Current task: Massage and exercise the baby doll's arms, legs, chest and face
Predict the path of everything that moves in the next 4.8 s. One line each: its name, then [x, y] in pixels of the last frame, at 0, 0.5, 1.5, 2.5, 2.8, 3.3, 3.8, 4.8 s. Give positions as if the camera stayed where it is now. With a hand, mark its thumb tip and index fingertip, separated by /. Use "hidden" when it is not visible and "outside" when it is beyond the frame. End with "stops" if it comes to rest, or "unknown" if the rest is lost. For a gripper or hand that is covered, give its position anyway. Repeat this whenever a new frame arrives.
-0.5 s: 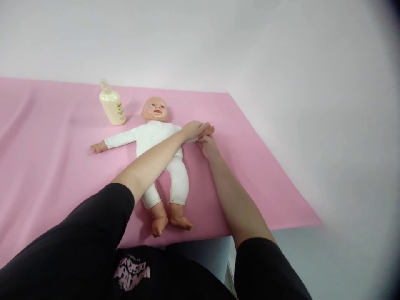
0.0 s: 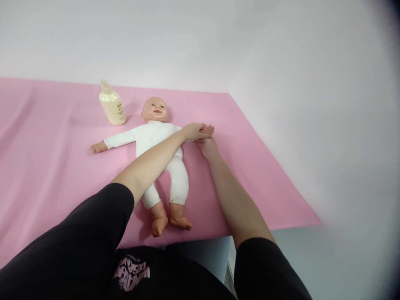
left hand: [211, 136]/[203, 135] [212, 139]/[204, 135] [204, 135]/[204, 134] [212, 128]/[204, 133] [209, 120]/[206, 133] [207, 120]/[208, 130] [213, 132]/[208, 135] [209, 123]/[204, 133]

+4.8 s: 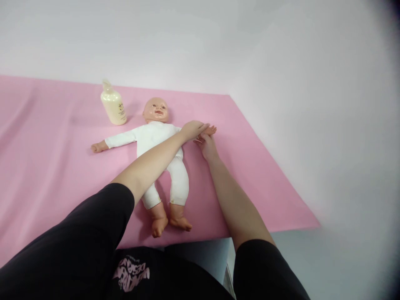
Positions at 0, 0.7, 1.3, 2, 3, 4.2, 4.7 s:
left hand: [210, 125]/[205, 134] [213, 138]/[206, 137] [212, 141]/[206, 137] [211, 135]/[206, 136] [210, 128]/[211, 133] [214, 132]/[206, 136] [213, 134]/[206, 136]
right hand: [200, 130]/[204, 123] [219, 126]/[205, 121] [221, 126]/[205, 121] [220, 125]/[207, 122] [206, 127]/[202, 124] [210, 124]/[202, 124] [219, 126]/[206, 121]

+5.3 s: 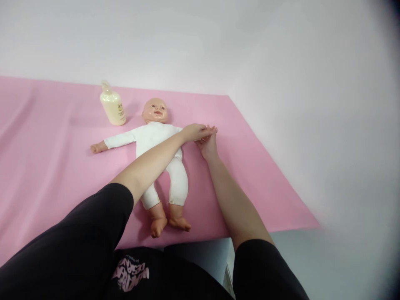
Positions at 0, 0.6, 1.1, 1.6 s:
left hand: [213, 133]/[204, 137] [211, 130]/[205, 136] [208, 128]/[210, 132] [207, 128]/[211, 132]
right hand: [218, 126]/[205, 121] [216, 125]/[205, 122] [206, 127]/[202, 124] [203, 129]/[201, 126]

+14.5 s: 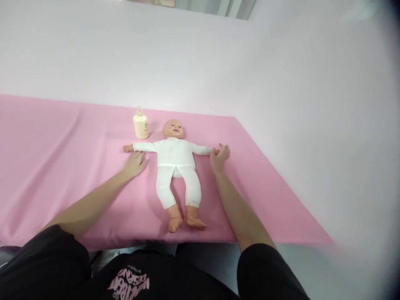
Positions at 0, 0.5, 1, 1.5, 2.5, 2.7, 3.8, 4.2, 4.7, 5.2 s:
left hand: [147, 160]/[146, 155] [136, 145]/[125, 139] [156, 163]/[159, 162] [157, 164]/[158, 163] [154, 166]/[159, 163] [159, 171]/[159, 163] [153, 166]/[151, 154] [154, 161]/[149, 152] [156, 161]/[152, 154] [152, 156]/[147, 153]
right hand: [213, 149]/[217, 144] [166, 149]/[159, 140] [155, 164]/[146, 151] [155, 162]/[148, 157] [150, 168]/[149, 158] [150, 168]/[149, 158] [153, 165]/[147, 152] [158, 160]/[149, 149] stops

